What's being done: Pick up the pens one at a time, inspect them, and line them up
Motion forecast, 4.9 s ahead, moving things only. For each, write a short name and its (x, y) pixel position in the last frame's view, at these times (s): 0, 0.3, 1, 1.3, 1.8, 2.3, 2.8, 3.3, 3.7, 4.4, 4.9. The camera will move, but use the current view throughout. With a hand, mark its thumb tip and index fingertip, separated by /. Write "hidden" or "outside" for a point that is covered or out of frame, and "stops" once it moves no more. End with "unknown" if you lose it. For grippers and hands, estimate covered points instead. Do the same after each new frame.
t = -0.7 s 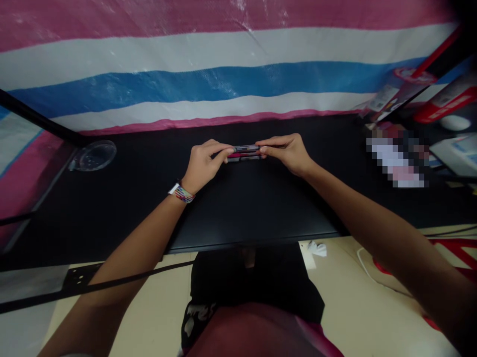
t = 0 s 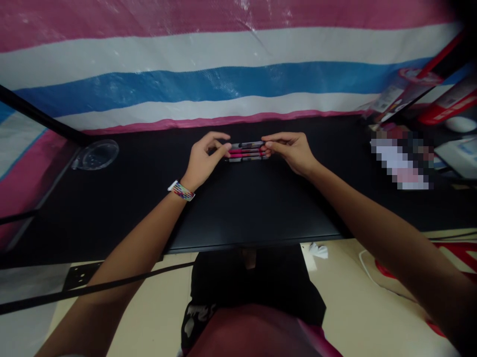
left hand: (233, 144)/(229, 145) (232, 144)/(227, 145) (220, 131)/(219, 154) (220, 132)/(219, 156) (230, 146)/(226, 144) (231, 147)/(228, 135) (227, 142)/(228, 143) (230, 146)/(231, 144) stops
right hand: (263, 144)/(263, 139) (265, 142)/(264, 136) (271, 137)/(271, 133) (273, 136)/(272, 132) (265, 143)/(264, 137) (265, 143)/(264, 137) (264, 143)/(263, 137) (265, 143)/(264, 137) (276, 135)/(262, 133) (278, 134)/(264, 134) (281, 131)/(264, 131)

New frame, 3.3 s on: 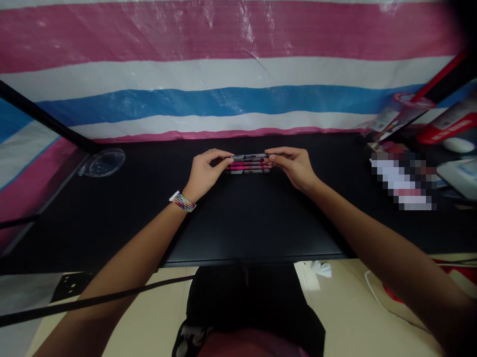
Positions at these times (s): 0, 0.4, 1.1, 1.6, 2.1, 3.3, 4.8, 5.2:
gray and black pen: (249, 157) (252, 154) (256, 154) (255, 153) (255, 154) (248, 157) (250, 169) (250, 168)
gray and black pen: (249, 172) (249, 172) (249, 172) (249, 172) (249, 172) (249, 172) (251, 194) (252, 175)
pink pen: (249, 168) (249, 168) (249, 168) (249, 168) (249, 168) (249, 168) (250, 181) (251, 181)
pink pen: (249, 164) (249, 164) (249, 164) (249, 164) (249, 164) (249, 164) (250, 176) (250, 177)
gray and black pen: (249, 161) (249, 161) (249, 161) (249, 161) (249, 161) (249, 161) (250, 173) (250, 173)
left hand: (233, 158)/(234, 157) (233, 159)/(234, 155) (235, 159)/(236, 155) (236, 160)/(237, 157) (238, 159)/(238, 156) (227, 157)/(234, 155) (230, 173)/(237, 166) (240, 179)/(244, 170)
right hand: (267, 157)/(266, 152) (278, 150)/(265, 147) (280, 149)/(266, 149) (282, 147)/(267, 146) (279, 148)/(268, 148) (273, 156)/(263, 156) (259, 199)/(252, 197) (268, 179)/(263, 178)

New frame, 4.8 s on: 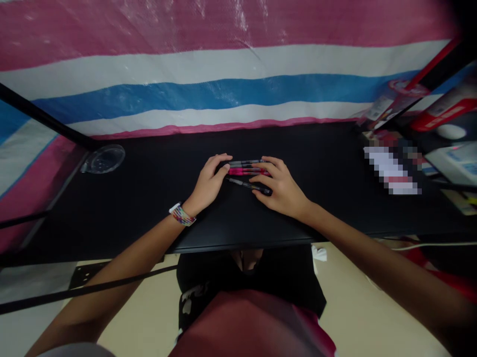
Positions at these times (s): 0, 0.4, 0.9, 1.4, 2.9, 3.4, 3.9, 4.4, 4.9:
gray and black pen: (248, 185) (248, 168) (244, 141) (245, 147) (245, 140) (243, 146) stops
left hand: (228, 165)/(234, 159) (237, 171)/(241, 162) (231, 144)/(236, 142) (232, 150)/(236, 146) (220, 137)/(221, 151) (226, 142)/(224, 154) (226, 138)/(222, 156) (233, 146)/(231, 148) (232, 149)/(228, 132)
right hand: (256, 190)/(250, 188) (263, 170)/(259, 170) (262, 138)/(261, 138) (261, 144)/(261, 142) (269, 140)/(269, 136) (261, 147)/(261, 144) stops

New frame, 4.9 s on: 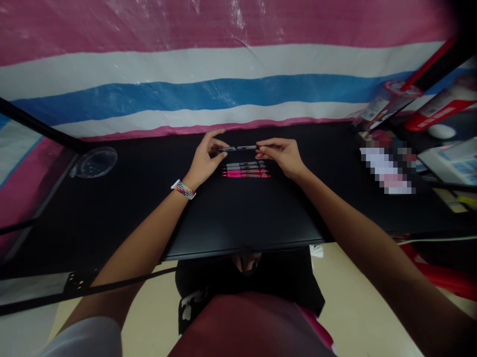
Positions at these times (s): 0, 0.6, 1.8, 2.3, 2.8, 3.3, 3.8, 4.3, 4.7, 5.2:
gray and black pen: (241, 148) (242, 147) (245, 143) (244, 143) (246, 145) (246, 142) (245, 153) (244, 160) stops
left hand: (230, 151)/(226, 133) (230, 151)/(228, 150) (231, 149)/(230, 145) (231, 149)/(230, 144) (232, 150)/(232, 145) (232, 147)/(230, 142) (229, 153)/(231, 151) (229, 159)/(232, 160) (211, 156)/(226, 144) (212, 153)/(225, 145)
right hand: (257, 149)/(257, 144) (258, 147)/(258, 143) (270, 142)/(259, 137) (272, 142)/(261, 137) (272, 140)/(263, 138) (271, 137)/(263, 137) (262, 157)/(254, 152) (262, 160)/(255, 161) (257, 163)/(251, 166) (249, 179)/(245, 179)

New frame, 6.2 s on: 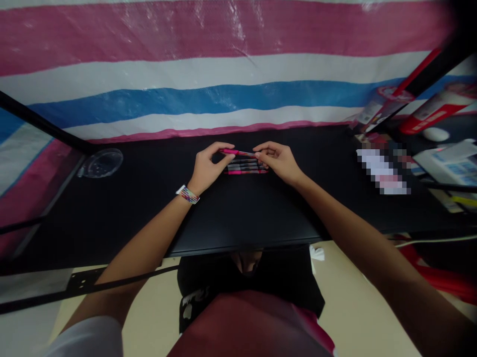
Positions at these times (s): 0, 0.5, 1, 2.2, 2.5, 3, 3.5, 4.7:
left hand: (233, 154)/(234, 150) (233, 154)/(232, 162) (233, 153)/(233, 152) (226, 144)/(223, 160) (224, 142)/(223, 161) (234, 152)/(231, 148) (232, 154)/(231, 140) (231, 152)/(230, 147)
right hand: (253, 155)/(254, 153) (256, 154)/(258, 152) (259, 153)/(258, 147) (264, 148)/(264, 143) (269, 145)/(270, 140) (258, 154)/(257, 148) (258, 153)/(257, 147) (273, 145)/(254, 142)

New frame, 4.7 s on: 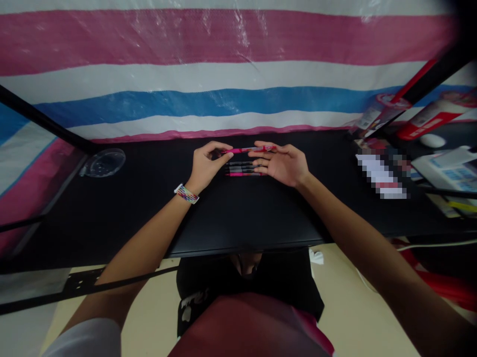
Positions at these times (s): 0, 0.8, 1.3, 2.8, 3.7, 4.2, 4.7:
pink pen: (250, 150) (250, 152) (250, 150) (251, 146) (247, 151) (246, 159) (246, 159)
left hand: (234, 154)/(232, 149) (237, 155)/(234, 152) (239, 154)/(232, 147) (235, 151)/(231, 148) (232, 154)/(231, 150) (230, 160)/(234, 158) (227, 160)/(233, 160)
right hand: (274, 148)/(256, 145) (275, 153)/(261, 149) (277, 147)/(264, 145) (280, 139)/(267, 140) (263, 151)/(259, 150) (262, 159)/(255, 161) (263, 159)/(255, 161)

